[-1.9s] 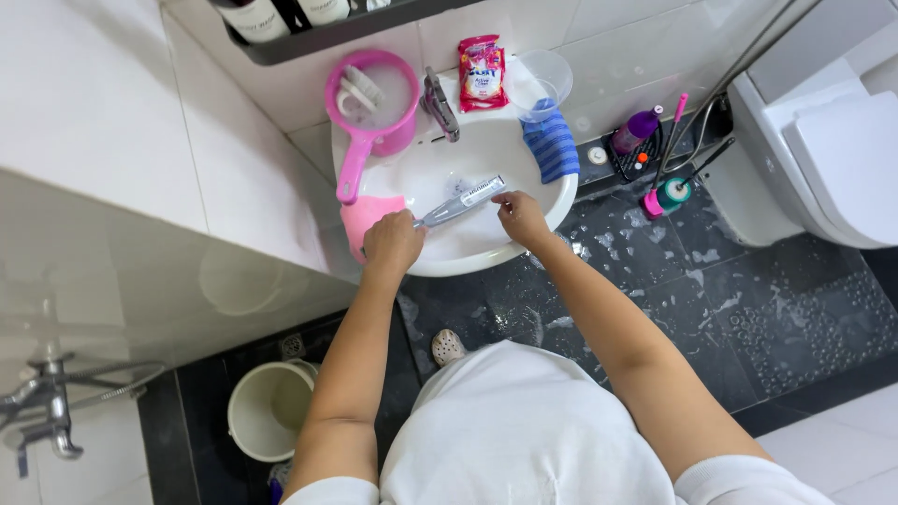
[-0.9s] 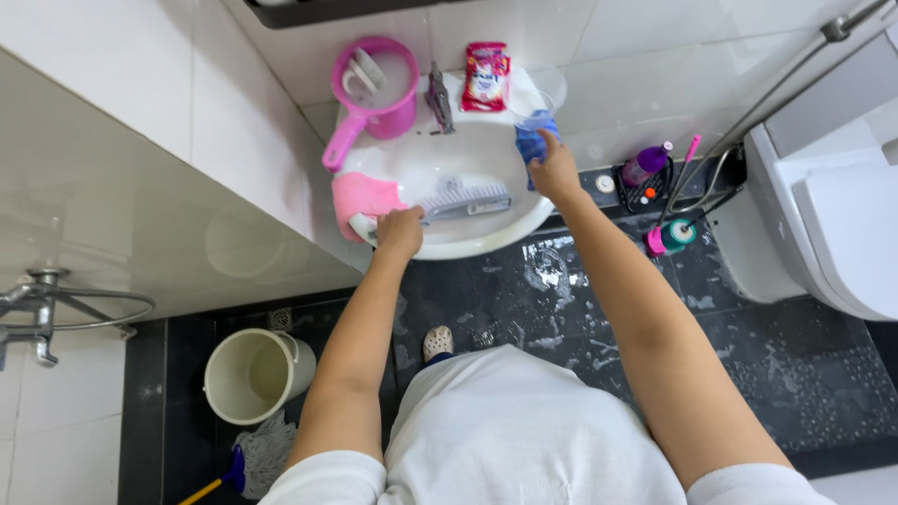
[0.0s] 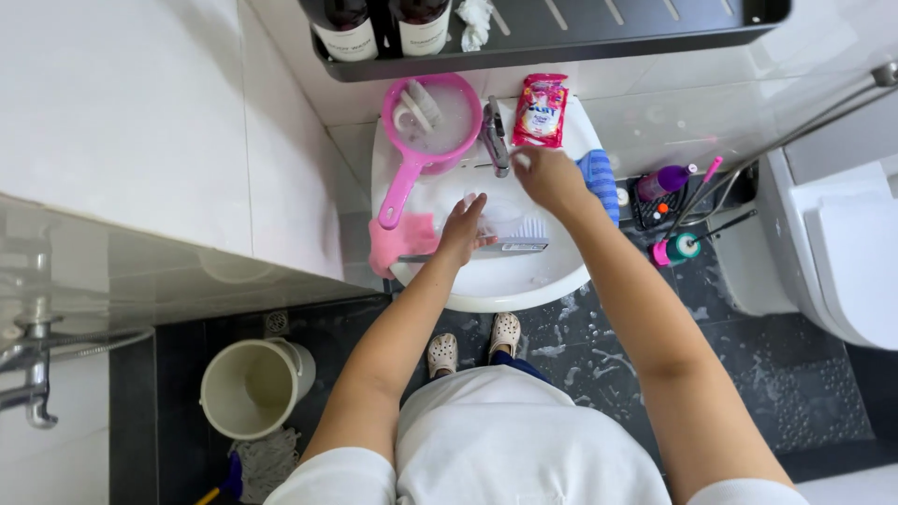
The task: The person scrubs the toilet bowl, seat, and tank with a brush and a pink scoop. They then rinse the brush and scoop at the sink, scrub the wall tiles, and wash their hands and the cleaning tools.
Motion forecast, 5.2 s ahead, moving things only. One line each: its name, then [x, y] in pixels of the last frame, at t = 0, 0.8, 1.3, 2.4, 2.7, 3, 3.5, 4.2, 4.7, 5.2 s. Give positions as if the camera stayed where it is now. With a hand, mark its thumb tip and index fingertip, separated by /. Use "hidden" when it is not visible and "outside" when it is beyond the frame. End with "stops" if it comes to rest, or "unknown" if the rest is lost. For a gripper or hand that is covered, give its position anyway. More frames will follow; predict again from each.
clear round plastic container: [494, 215] [518, 196] [493, 205] [505, 194] [521, 198] [521, 200] [510, 193] [514, 188] [513, 195] [507, 193]
left hand: [483, 197]/[476, 196] [501, 183]/[505, 177] [481, 191]/[485, 197] [507, 185]/[511, 175] [510, 180]/[515, 183] [513, 180]/[524, 173] [491, 192]/[483, 177] [501, 186]/[492, 190] [495, 187]/[485, 197] [484, 203]/[477, 197]
right hand: [516, 166]/[509, 162] [506, 202]/[511, 189] [493, 226]/[499, 226] [508, 173]/[512, 189] [532, 197]/[536, 186] [536, 202]/[532, 199] [532, 193]/[536, 177] [517, 190]/[519, 192] [528, 176]/[521, 185] [529, 196]/[530, 167]

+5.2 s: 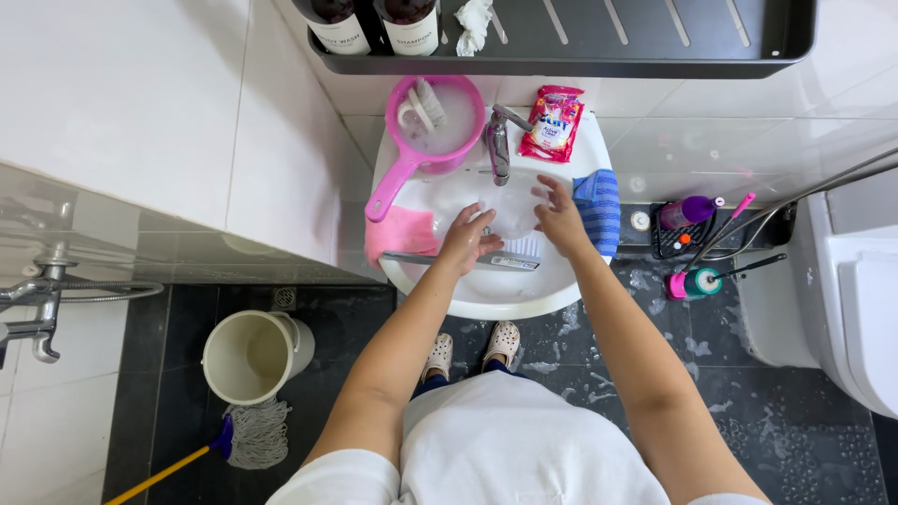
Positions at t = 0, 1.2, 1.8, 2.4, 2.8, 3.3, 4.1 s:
chrome faucet lever: [514, 118] [527, 125] [517, 134] [517, 134] [517, 134] [517, 134] [540, 132]
right hand: [538, 207]/[540, 177] [548, 164]/[558, 155] [539, 212]/[541, 204] [535, 212]/[535, 204] [539, 213]/[538, 207] [549, 206]/[551, 198] [562, 157]/[564, 123]

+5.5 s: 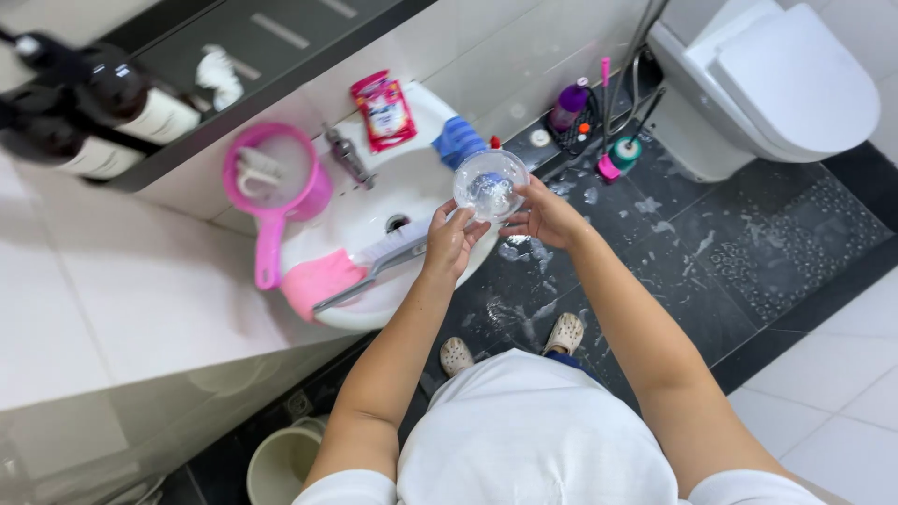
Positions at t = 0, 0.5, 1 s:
clear round plastic container: [491, 185] [668, 159] [772, 143]
left hand: [470, 209]/[460, 200] [639, 178]/[626, 165] [714, 150]/[714, 148]
right hand: [517, 186]/[510, 168] [698, 181]/[698, 144] [804, 170]/[805, 129]

